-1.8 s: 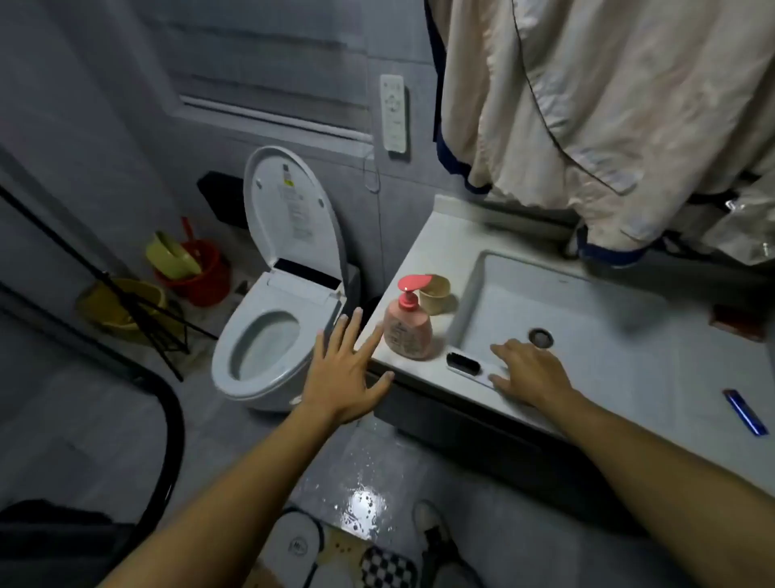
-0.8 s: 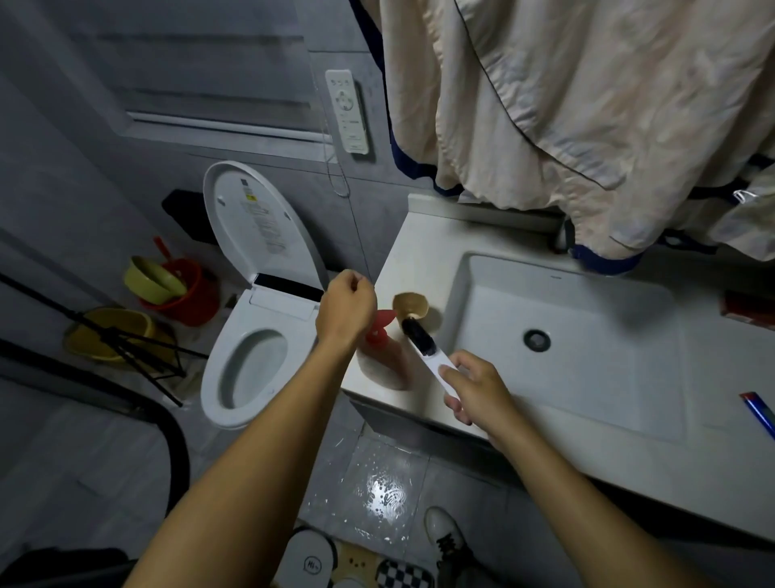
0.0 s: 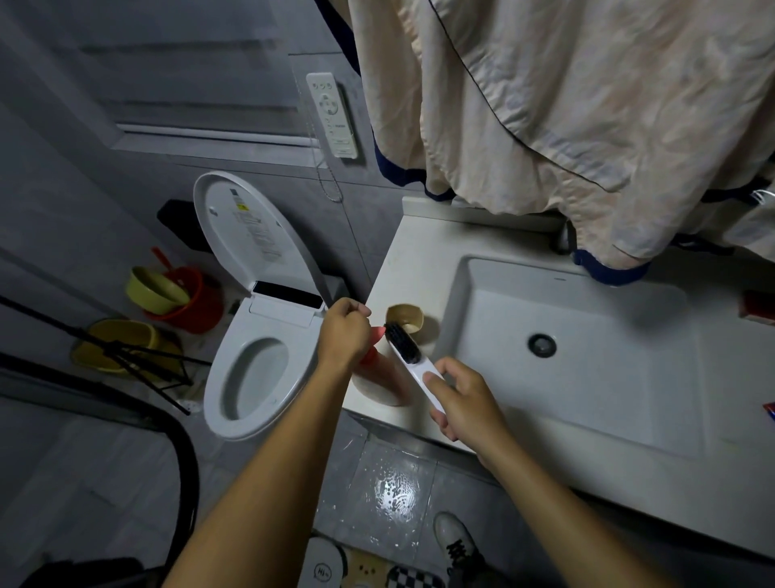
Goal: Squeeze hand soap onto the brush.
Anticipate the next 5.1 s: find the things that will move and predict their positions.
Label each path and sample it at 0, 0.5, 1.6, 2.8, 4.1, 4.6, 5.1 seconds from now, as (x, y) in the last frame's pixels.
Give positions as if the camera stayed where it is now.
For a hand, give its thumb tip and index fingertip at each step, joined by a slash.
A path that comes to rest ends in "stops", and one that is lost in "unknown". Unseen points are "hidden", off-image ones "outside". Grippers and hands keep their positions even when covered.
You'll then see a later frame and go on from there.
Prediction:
white scrub brush with black bristles: (418, 364) (408, 362) (406, 362) (400, 355) (400, 351) stops
right hand: (428, 376)/(433, 388) (419, 375)/(423, 390) (414, 376)/(416, 389) (407, 368)/(413, 382) (408, 365)/(413, 378) (409, 361)/(415, 369) (407, 360)/(414, 368)

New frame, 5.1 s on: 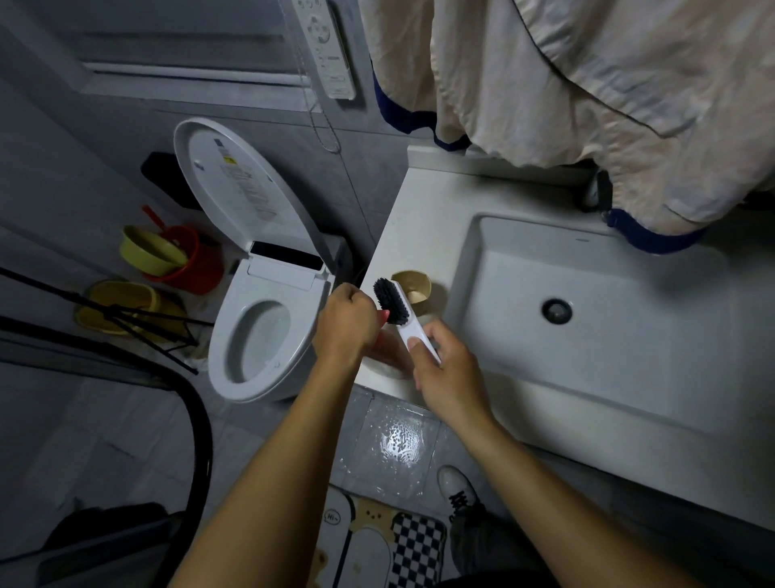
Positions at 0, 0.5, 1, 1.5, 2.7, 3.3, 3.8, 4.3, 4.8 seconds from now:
right hand: (413, 338)/(420, 345) (412, 335)/(421, 343) (410, 337)/(418, 345) (411, 336)/(415, 342) (414, 340)/(420, 346) (423, 349)/(430, 359) (421, 345)/(428, 357) (421, 349)/(433, 364) (420, 349)/(434, 364)

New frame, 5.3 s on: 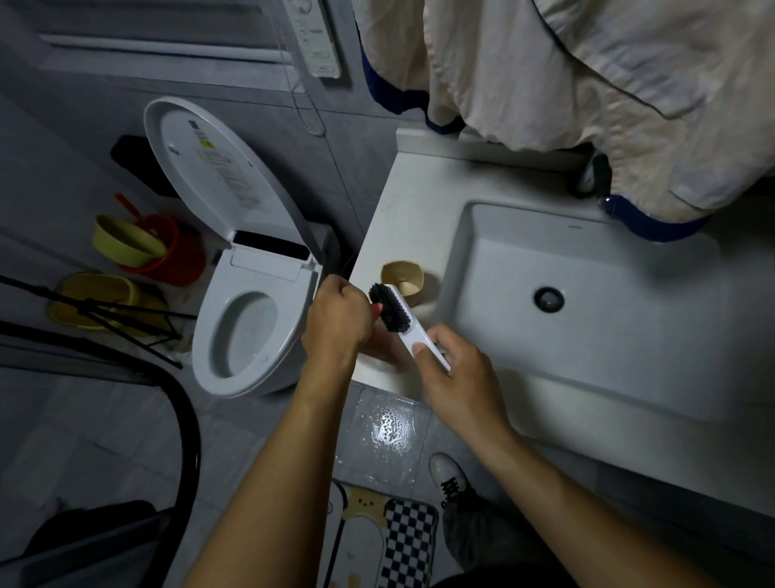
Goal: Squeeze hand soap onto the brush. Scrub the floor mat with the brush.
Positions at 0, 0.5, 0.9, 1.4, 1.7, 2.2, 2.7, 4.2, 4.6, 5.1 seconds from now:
white scrub brush with black bristles: (407, 327) (409, 331) (406, 324) (397, 325) (396, 319) (402, 325) (449, 430) (368, 519) (372, 524) (327, 490)
bear and checker pattern floor mat: (364, 541) (364, 541) (364, 541) (364, 541) (364, 541) (364, 541) (364, 541) (364, 541) (341, 552) (324, 535)
left hand: (351, 293)/(355, 291) (353, 294)/(357, 296) (357, 291)/(355, 288) (351, 298)/(354, 296) (352, 290)/(353, 289) (353, 281)/(355, 286) (257, 299)/(266, 320) outside (391, 587)/(374, 583) (365, 549)/(350, 551)
right hand: (419, 343)/(432, 357) (421, 345)/(433, 358) (418, 340)/(430, 355) (407, 343)/(419, 357) (406, 336)/(417, 351) (410, 345)/(416, 355) (454, 454)/(456, 467) (380, 517)/(382, 513) (381, 521)/(378, 520) (335, 489)/(336, 488)

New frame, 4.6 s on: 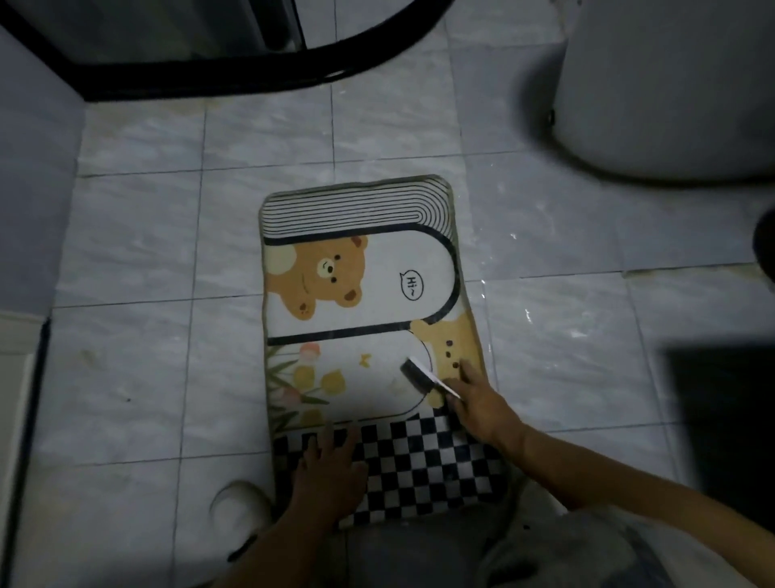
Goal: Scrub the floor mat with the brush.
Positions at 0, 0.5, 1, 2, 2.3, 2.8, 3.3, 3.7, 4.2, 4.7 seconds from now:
white scrub brush with black bristles: (432, 381) (466, 277) (517, 335) (499, 349) (474, 360) (466, 295) (443, 351) (461, 348) (521, 317) (510, 307)
bear and checker pattern floor mat: (369, 343) (379, 294) (382, 309) (381, 317) (377, 308) (372, 258) (370, 244) stops
left hand: (366, 461)/(352, 421) (394, 386)/(373, 357) (373, 427)/(361, 385) (326, 443)/(304, 400) (344, 445)/(333, 409) (386, 384)/(367, 340) (410, 372)/(371, 324) (424, 379)/(373, 324) stops
right hand: (449, 398)/(440, 390) (478, 292)/(471, 293) (533, 359)/(518, 353) (506, 376)/(504, 377) (480, 383)/(477, 389) (480, 322)/(477, 319) (444, 374)/(444, 340) (464, 372)/(459, 338) (520, 336)/(518, 306) (503, 326)/(502, 297)

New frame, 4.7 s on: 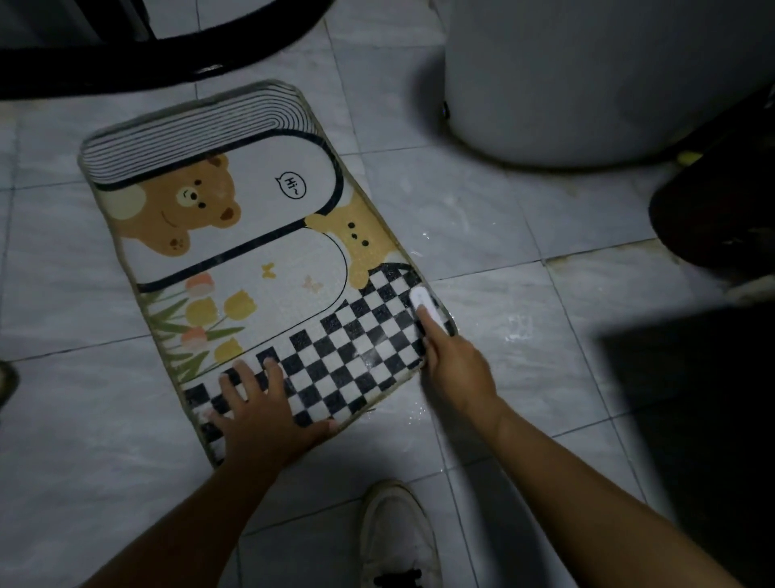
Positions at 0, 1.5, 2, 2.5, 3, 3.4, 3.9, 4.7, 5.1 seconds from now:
white scrub brush with black bristles: (429, 312) (396, 366) (450, 338) (416, 380) (452, 344) (447, 329) (365, 354) (399, 332) (402, 337)
right hand: (425, 336)/(419, 301) (401, 394)/(391, 355) (458, 367)/(452, 333) (422, 411)/(409, 371) (458, 371)/(450, 337) (448, 356)/(446, 322) (367, 383)/(356, 343) (409, 352)/(394, 320) (412, 359)/(401, 328)

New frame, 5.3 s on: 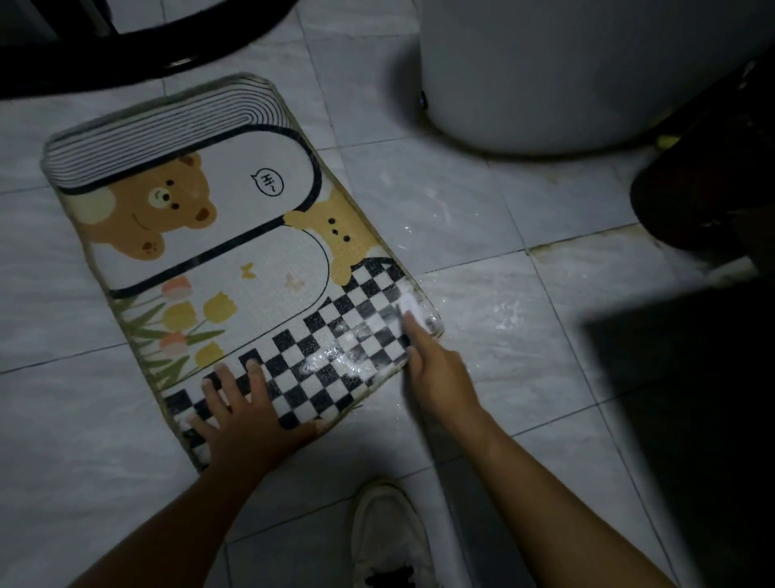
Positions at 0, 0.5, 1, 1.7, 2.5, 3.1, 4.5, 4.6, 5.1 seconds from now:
white scrub brush with black bristles: (415, 316) (373, 361) (419, 338) (397, 358) (360, 327) (406, 289) (373, 285) (403, 263) (347, 305)
right hand: (412, 342)/(407, 310) (381, 389)/(371, 352) (422, 367)/(419, 328) (399, 393)/(396, 350) (363, 350)/(353, 319) (410, 309)/(395, 282) (378, 306)/(363, 282) (406, 280)/(396, 257) (353, 329)/(336, 304)

